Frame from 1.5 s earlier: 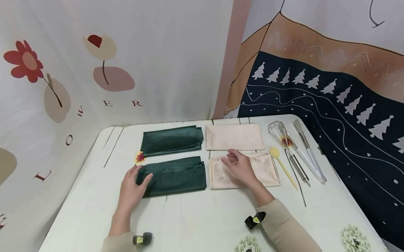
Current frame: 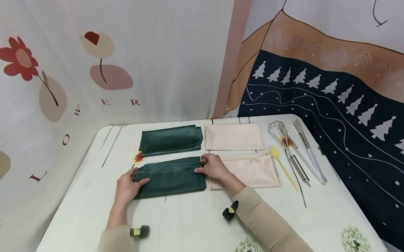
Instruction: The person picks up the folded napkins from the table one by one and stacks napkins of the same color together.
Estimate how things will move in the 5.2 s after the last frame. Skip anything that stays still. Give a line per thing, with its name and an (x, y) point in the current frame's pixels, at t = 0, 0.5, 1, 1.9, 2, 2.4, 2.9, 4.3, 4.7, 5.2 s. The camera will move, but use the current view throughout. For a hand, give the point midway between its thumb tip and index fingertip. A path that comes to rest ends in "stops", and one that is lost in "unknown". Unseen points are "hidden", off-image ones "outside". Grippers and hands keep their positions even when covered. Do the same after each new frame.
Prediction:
dark green folded napkin: (171, 177) (172, 177) (170, 177) (170, 178) (170, 178) (169, 173) (171, 164) (170, 141) stops
left hand: (136, 175) (140, 176) (133, 172) (135, 180) (134, 180) (134, 175) (135, 165) (138, 141) (138, 137) (137, 137)
right hand: (191, 166) (193, 171) (189, 166) (193, 176) (192, 175) (195, 170) (194, 160) (192, 134) (190, 132) (195, 130)

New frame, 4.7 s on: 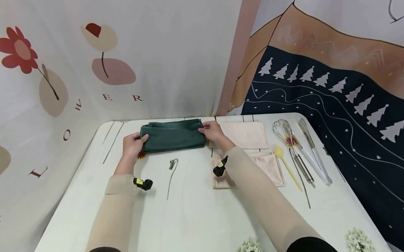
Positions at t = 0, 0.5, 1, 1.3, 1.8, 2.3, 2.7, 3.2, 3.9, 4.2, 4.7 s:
left hand: (140, 134) (138, 134) (150, 135) (159, 141) (171, 151) (179, 157) (187, 157) (196, 160) (204, 160) (208, 162) (213, 166)
right hand: (193, 129) (198, 127) (209, 128) (215, 131) (226, 140) (238, 149) (246, 153) (259, 157) (275, 162) (274, 165) (267, 168)

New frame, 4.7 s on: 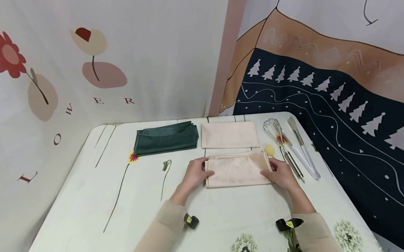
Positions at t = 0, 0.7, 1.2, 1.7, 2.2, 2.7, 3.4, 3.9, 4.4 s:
pale pink folded napkin: (238, 169) (235, 169) (236, 169) (236, 169) (236, 167) (233, 162) (232, 152) (232, 144) (231, 140)
left hand: (206, 165) (205, 163) (205, 167) (204, 169) (203, 167) (199, 161) (196, 149) (198, 143) (198, 139)
right hand: (258, 166) (255, 163) (256, 166) (261, 172) (260, 169) (257, 163) (255, 153) (255, 145) (253, 139)

